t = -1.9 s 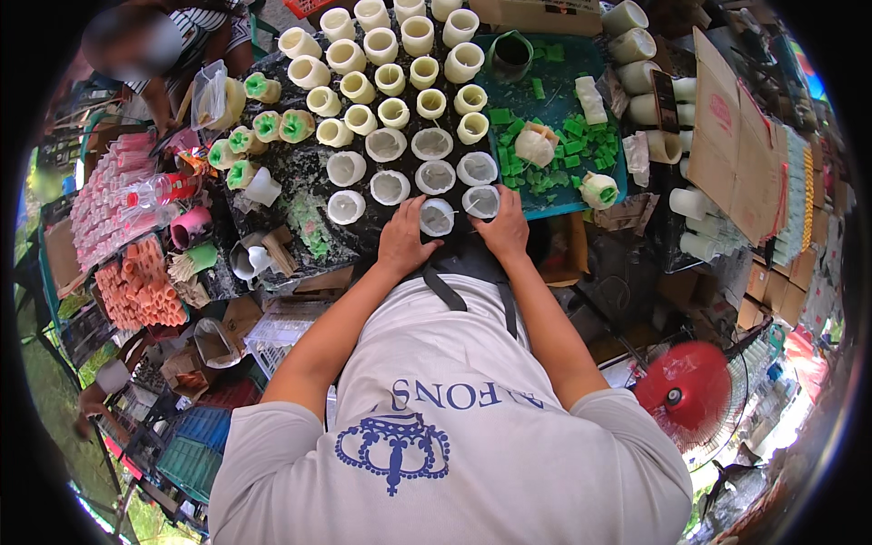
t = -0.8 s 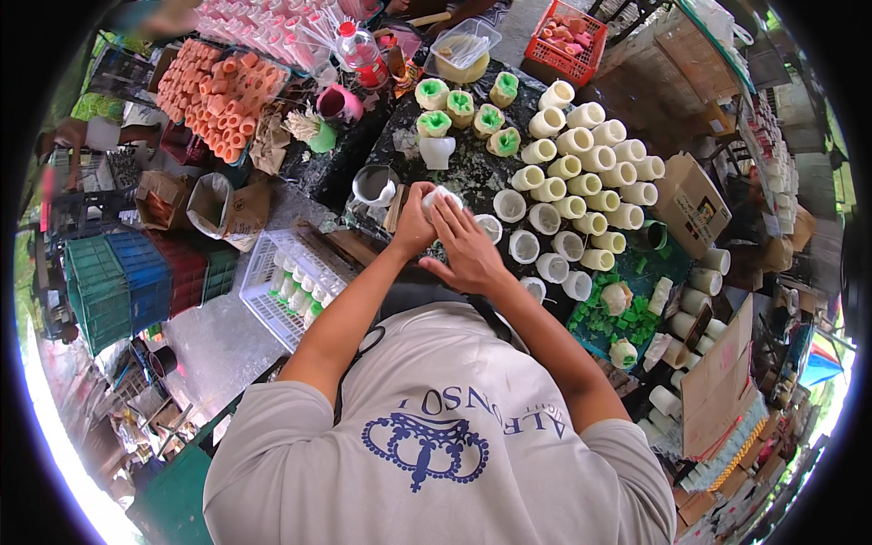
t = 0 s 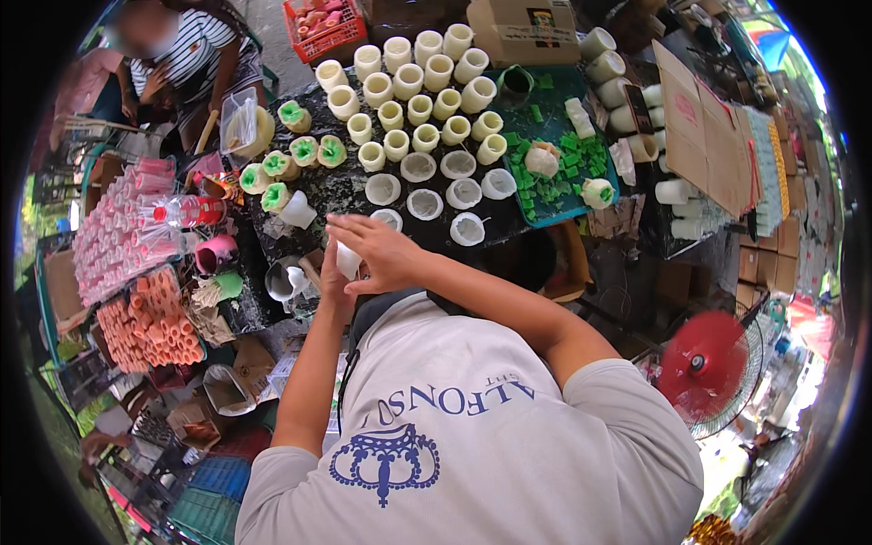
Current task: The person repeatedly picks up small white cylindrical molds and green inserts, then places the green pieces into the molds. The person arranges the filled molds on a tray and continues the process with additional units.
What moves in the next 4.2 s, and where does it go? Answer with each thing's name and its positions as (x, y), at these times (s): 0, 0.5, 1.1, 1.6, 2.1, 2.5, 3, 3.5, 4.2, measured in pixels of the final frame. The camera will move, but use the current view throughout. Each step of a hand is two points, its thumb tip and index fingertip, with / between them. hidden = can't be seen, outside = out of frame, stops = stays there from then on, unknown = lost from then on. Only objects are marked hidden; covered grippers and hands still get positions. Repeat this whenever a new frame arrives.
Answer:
small white cylindrical mold: (349, 259) (516, 216) (506, 213) stops
small white cylindrical mold: (297, 210) (297, 210) (292, 208) (382, 248) (426, 237) stops
tall cream cylindrical mold: (579, 117) (579, 117) (579, 117) (579, 117) (579, 117) (579, 117) (576, 114) (578, 139) (508, 200)
left hand: (329, 236)/(347, 227) (459, 219)/(469, 227) (305, 202)/(273, 217) (395, 259)/(376, 261) (428, 256)/(421, 239) (428, 260)/(416, 245) (397, 246)/(388, 241) (387, 220)/(380, 211) (451, 181)/(454, 180)
right hand: (355, 290)/(329, 233) (504, 226)/(523, 199) (503, 228)/(522, 191) (473, 241)/(481, 211) (500, 227)/(503, 204) (529, 182)/(540, 168) (576, 121)/(589, 116) (601, 120)/(592, 124) (531, 187)/(524, 191)

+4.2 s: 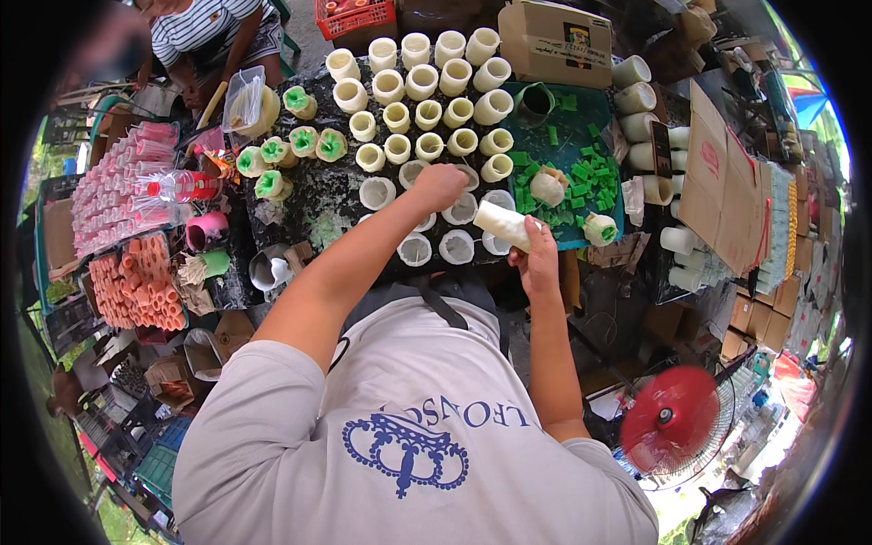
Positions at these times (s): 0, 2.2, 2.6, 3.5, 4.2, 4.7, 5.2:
tall cream cylindrical mold: (504, 225) (468, 165) stops
left hand: (451, 192)/(454, 190) (411, 267)/(409, 264) (429, 267)/(421, 256) (450, 201)/(450, 195) (407, 212)/(399, 205) (405, 202)/(397, 202) (454, 272)/(460, 247)
right hand: (531, 217)/(523, 218) (500, 255)/(504, 248) (489, 253)/(498, 246) (511, 197)/(518, 196) (474, 202)/(486, 195) (478, 201)/(486, 199) (509, 239)/(520, 234)

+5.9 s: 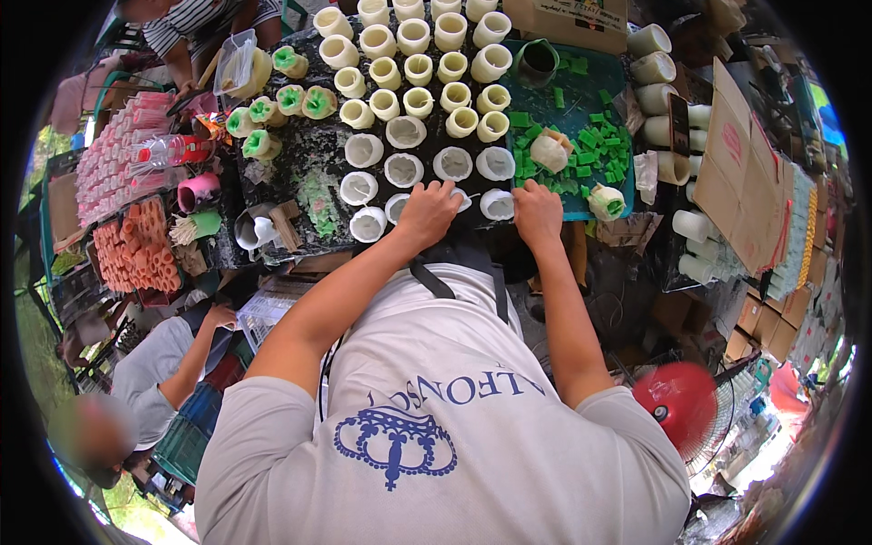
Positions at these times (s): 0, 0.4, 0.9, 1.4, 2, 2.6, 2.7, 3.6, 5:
left hand: (444, 217)/(449, 203) (450, 228)/(451, 202) (451, 218)/(453, 203) (455, 223)/(454, 205) (375, 169)/(372, 159) (384, 159)/(377, 154) (384, 163)/(377, 154) (406, 228)/(404, 217) (358, 147)/(353, 144)
right hand: (514, 200)/(519, 199) (506, 211)/(517, 205) (495, 189)/(499, 179) (473, 177)/(472, 174) (430, 146)/(432, 150) (433, 155)/(432, 153) (427, 167)/(425, 163) (436, 189)/(435, 186) (401, 154)/(409, 151)

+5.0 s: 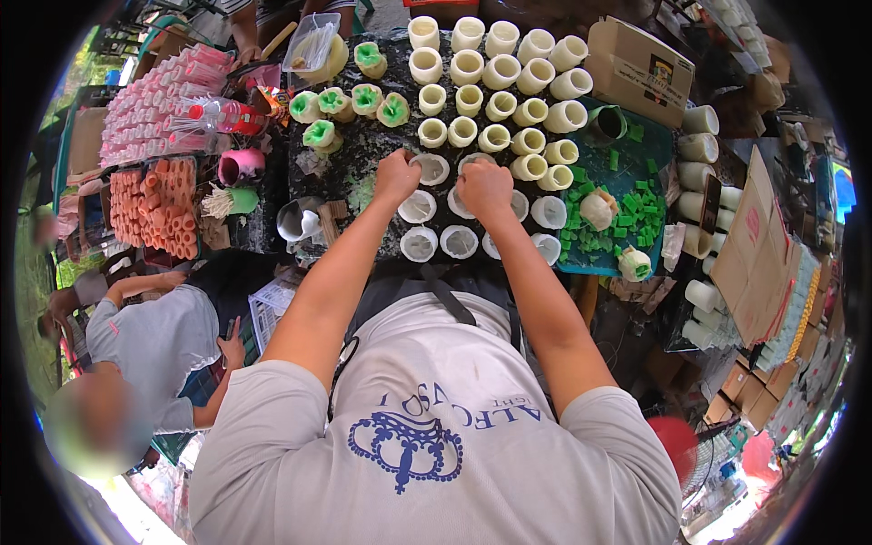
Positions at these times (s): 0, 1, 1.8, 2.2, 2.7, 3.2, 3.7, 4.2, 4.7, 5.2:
cream mold filled with green pieces: (392, 109) (392, 109) (392, 109) (392, 109) (392, 109) (397, 109) (396, 117) (381, 167) (370, 178) (365, 178)
left hand: (417, 162)/(411, 158) (418, 205)/(412, 195) (418, 238)/(416, 224) (417, 243)/(411, 225) (402, 235)/(398, 217) (403, 140)/(390, 97) (396, 131)/(388, 93) (395, 185)/(372, 133) (349, 168)/(367, 150) (341, 171)/(360, 153)
right hand: (460, 180)/(467, 179) (449, 216)/(448, 212) (442, 257)/(443, 254) (430, 239)/(440, 234) (433, 218)/(436, 212) (517, 225)/(520, 222) (512, 259)/(514, 255) (389, 154)/(390, 141) (381, 155)/(364, 151) (371, 159)/(359, 151)

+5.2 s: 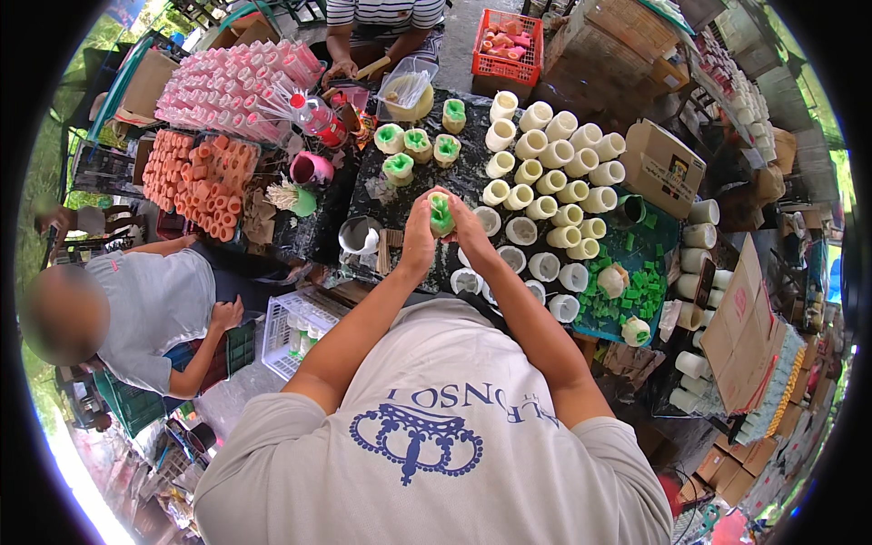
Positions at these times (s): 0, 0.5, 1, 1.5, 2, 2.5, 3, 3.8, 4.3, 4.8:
left hand: (421, 201)/(439, 191) (417, 202)/(436, 197) (433, 207)/(435, 201) (424, 205)/(428, 210) (431, 203)/(433, 206) (416, 202)/(427, 204) (422, 197)/(440, 193) stops
right hand: (450, 199)/(436, 190) (447, 205)/(437, 187) (446, 203)/(431, 188) (439, 214)/(433, 203) (440, 209)/(438, 200) (435, 217)/(429, 198) (449, 200)/(443, 190) (439, 217)/(447, 188) (432, 226)/(441, 188) (440, 217)/(440, 193)

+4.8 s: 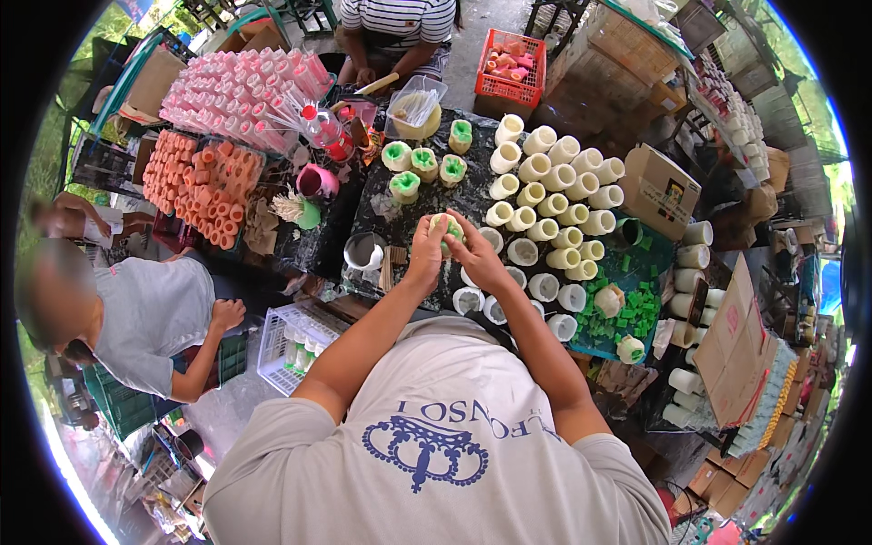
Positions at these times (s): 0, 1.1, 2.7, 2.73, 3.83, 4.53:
cream mold filled with green pieces: (447, 230) (402, 221) (409, 224) stops
left hand: (435, 215)/(445, 218) (364, 239)/(359, 228) (416, 247)/(413, 220) (415, 247)/(413, 221) (405, 253)/(412, 221) (400, 243)/(408, 218)
right hand: (446, 238)/(446, 213) (403, 239)/(408, 207) (451, 223)/(463, 202) (453, 219)/(467, 196) (437, 232)/(470, 222) (411, 265)/(426, 242)

